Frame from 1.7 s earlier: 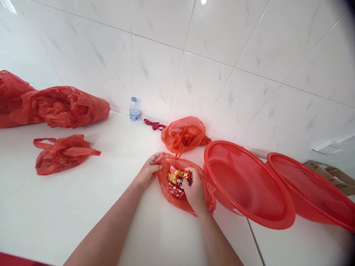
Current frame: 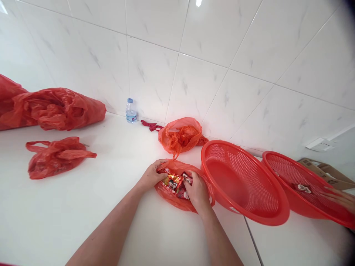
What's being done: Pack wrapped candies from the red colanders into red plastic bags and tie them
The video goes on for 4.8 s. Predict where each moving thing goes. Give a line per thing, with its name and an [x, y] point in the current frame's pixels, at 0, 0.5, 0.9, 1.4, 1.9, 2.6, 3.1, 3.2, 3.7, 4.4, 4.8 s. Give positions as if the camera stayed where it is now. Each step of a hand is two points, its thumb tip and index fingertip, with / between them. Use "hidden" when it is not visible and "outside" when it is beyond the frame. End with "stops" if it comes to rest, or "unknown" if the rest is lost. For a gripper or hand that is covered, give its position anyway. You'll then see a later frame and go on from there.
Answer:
left hand: [169, 174]/[170, 162] [169, 175]/[170, 163] [170, 176]/[173, 164] [173, 174]/[172, 163] [168, 168]/[166, 157] [171, 172]/[170, 160] [168, 168]/[165, 157] [169, 169]/[166, 157] [172, 170]/[168, 157] [168, 167]/[165, 153] [167, 165]/[164, 152]
right hand: [187, 181]/[185, 172] [186, 177]/[184, 172] [187, 174]/[183, 171] [180, 182]/[178, 172] [186, 177]/[185, 167] [189, 177]/[183, 171] [187, 180]/[182, 168] [188, 176]/[185, 169] [190, 177]/[185, 168] [195, 173]/[189, 170] [188, 197]/[187, 185]

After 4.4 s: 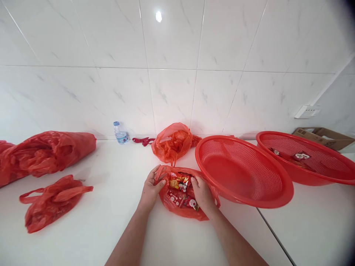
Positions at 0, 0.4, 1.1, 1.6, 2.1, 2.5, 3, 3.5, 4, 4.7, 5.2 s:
red plastic bag with candies: [184, 193] [185, 194] [187, 197] [186, 196] [186, 196] [189, 196] [190, 197] [184, 192] [184, 191] [180, 190] [181, 190]
red and gold wrapped candies: [181, 191] [182, 191] [184, 190] [182, 189] [180, 190] [182, 192] [182, 193] [183, 188] [178, 185] stops
left hand: [166, 179]/[160, 165] [164, 178]/[159, 164] [165, 181]/[163, 166] [171, 188]/[169, 169] [171, 188]/[172, 172] [170, 188]/[171, 173] [174, 185]/[169, 170] [168, 181]/[163, 169] [166, 180]/[163, 169] [162, 177]/[158, 165] [163, 178]/[157, 165]
right hand: [194, 176]/[188, 175] [193, 203]/[190, 190] [202, 199]/[196, 188] [196, 190]/[191, 180] [192, 196]/[189, 187] [179, 206]/[180, 196] [184, 207]/[183, 206] [205, 202]/[200, 197] [187, 190]/[184, 177] [186, 187]/[181, 173] [188, 195]/[184, 182]

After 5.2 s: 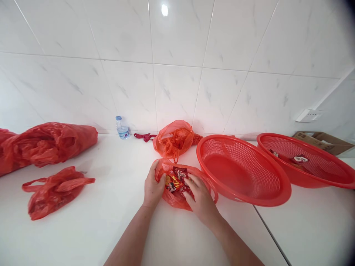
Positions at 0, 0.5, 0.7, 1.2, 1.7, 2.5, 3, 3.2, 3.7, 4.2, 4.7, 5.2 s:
red plastic bag with candies: [181, 185] [182, 187] [186, 185] [189, 219] [188, 210] [180, 188] [180, 200] [182, 204] [185, 203] [185, 202] [187, 201] [189, 199]
red and gold wrapped candies: [177, 180] [178, 183] [186, 185] [179, 218] [177, 216] hidden hidden hidden hidden hidden hidden hidden
left hand: [164, 173]/[158, 160] [159, 168]/[155, 157] [152, 147]/[143, 134] [134, 180]/[123, 154] [163, 221]/[155, 174] [166, 165]/[169, 170] [174, 176]/[175, 181] [181, 181]/[180, 182] [183, 184]/[187, 182] [176, 178]/[175, 183] [186, 190]/[187, 192] [177, 191]/[177, 202]
right hand: [188, 190]/[184, 178] [207, 213]/[207, 190] [220, 196]/[221, 170] [238, 209]/[245, 179] [214, 227]/[216, 184] [191, 170]/[199, 181] [182, 174]/[176, 172] [179, 181]/[175, 178] [184, 177]/[184, 182] [184, 185]/[182, 178] [191, 178]/[186, 173] [191, 174]/[190, 173]

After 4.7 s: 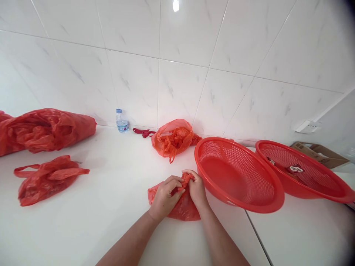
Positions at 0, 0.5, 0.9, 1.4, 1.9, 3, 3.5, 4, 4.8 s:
red plastic bag with candies: [180, 201] [183, 199] [179, 197] [158, 188] [72, 187] stops
red plastic bag stuffed with spare bags: [173, 137] [173, 137] [173, 137] [173, 137] [173, 137] [173, 137] [173, 137] [173, 137] [171, 153]
left hand: [181, 190]/[182, 192] [172, 190]/[170, 201] [176, 196]/[171, 165] [149, 186]/[157, 175] [115, 167]/[110, 157] [177, 173]/[175, 164] [173, 160]/[161, 147] [173, 168]/[172, 156] [167, 169]/[164, 156]
right hand: [187, 178]/[182, 172] [187, 174]/[186, 173] [190, 170]/[190, 167] [189, 174]/[187, 174] [186, 176]/[184, 174] [227, 237]/[219, 213] [229, 218]/[235, 199] unknown

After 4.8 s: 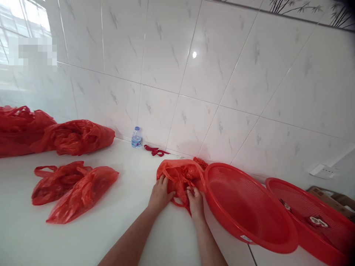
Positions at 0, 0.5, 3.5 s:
thin red plastic bag: [187, 197] [195, 197] [184, 241]
left hand: [172, 192]/[171, 177] [171, 185]/[167, 171] unknown
right hand: [188, 190]/[186, 188] [206, 194]/[198, 197] [192, 217]/[196, 208]

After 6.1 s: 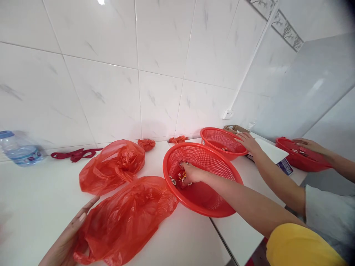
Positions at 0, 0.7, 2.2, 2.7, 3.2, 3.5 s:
thin red plastic bag: [128, 220] [127, 218] hidden [130, 221] [131, 223] [121, 229]
handful of red wrapped candies: hidden hidden [177, 182] [186, 175] [167, 193] [138, 214]

